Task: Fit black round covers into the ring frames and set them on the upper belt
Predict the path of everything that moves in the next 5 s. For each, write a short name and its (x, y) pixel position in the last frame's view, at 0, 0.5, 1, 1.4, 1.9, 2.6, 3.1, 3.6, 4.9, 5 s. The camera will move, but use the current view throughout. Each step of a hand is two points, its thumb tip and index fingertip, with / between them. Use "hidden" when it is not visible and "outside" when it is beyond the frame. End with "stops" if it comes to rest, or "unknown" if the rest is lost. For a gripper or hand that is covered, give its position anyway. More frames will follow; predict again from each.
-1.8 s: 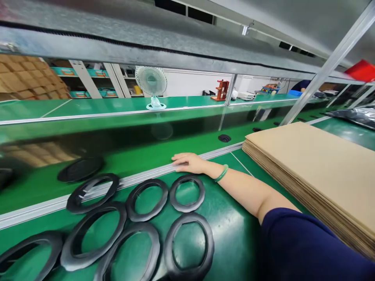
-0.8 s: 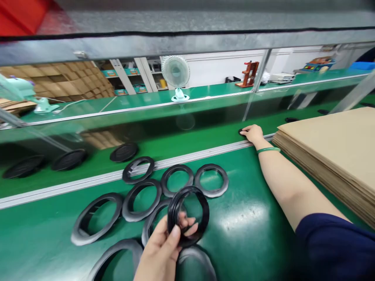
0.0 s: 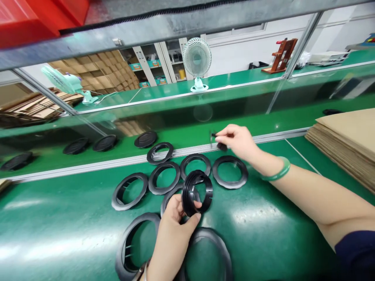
black round cover: (220, 141) (196, 184) (199, 185) (197, 163) (198, 169) (199, 176) (200, 189) (201, 192) (200, 196) (199, 194)
left hand: (201, 212)/(192, 202) (203, 205)/(190, 191) (203, 206)/(189, 191) (192, 208)/(199, 197) unknown
right hand: (216, 138)/(218, 137) (199, 185)/(198, 185) (203, 192)/(201, 194) (209, 163)/(209, 162) unknown

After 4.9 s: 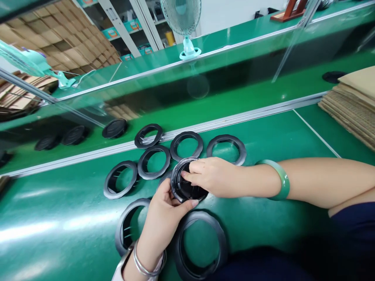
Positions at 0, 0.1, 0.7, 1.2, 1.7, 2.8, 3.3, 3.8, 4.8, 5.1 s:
black ring frame: (190, 182) (188, 181) (190, 183) (184, 191) (212, 86) (231, 88) (213, 97) stops
black round cover: (191, 181) (189, 180) (190, 184) (184, 193) (211, 85) (232, 87) (213, 95) stops
black ring frame: (149, 136) (149, 136) (149, 136) (149, 136) (149, 136) (158, 147) (174, 160) (188, 173) (185, 174) (185, 173)
black round cover: (334, 76) (334, 76) (334, 76) (334, 76) (334, 76) (334, 76) hidden hidden (184, 172) (186, 171)
left hand: (198, 198)/(182, 177) (197, 197)/(180, 176) (201, 200)/(178, 177) (181, 191)/(178, 184) (183, 195)/(175, 175) (169, 162)/(151, 148) unknown
right hand: (193, 180)/(183, 174) (190, 181)/(182, 175) (190, 167)/(190, 161) (192, 194)/(184, 173) (220, 109)/(219, 97) (227, 101)/(228, 96) (306, 78)/(309, 77) unknown

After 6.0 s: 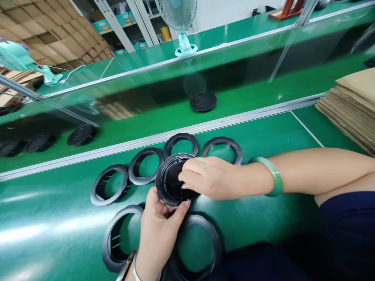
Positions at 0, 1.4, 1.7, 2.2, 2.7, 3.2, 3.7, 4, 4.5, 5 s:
black ring frame: (178, 180) (173, 191) (180, 197) (176, 200) (230, 92) (223, 93) (223, 93) (224, 94) (224, 91) (221, 100)
black round cover: (179, 180) (173, 193) (180, 199) (176, 202) (230, 91) (223, 92) (223, 92) (224, 93) (224, 90) (221, 99)
left hand: (189, 198)/(172, 188) (191, 202)/(161, 182) (195, 213)/(167, 183) (177, 197)/(168, 185) (193, 208)/(195, 191) (201, 216)/(204, 198) (202, 217)/(205, 199) (202, 216)/(205, 199) (204, 219)/(204, 200) (206, 219)/(204, 200)
right hand: (185, 183)/(187, 181) (183, 166)/(177, 160) (183, 176)/(186, 170) (186, 201)/(184, 181) (221, 105)/(224, 93) (210, 120)/(208, 119) (212, 117)/(208, 117) (223, 105)/(220, 104) (219, 108)/(222, 98) (210, 120)/(214, 121)

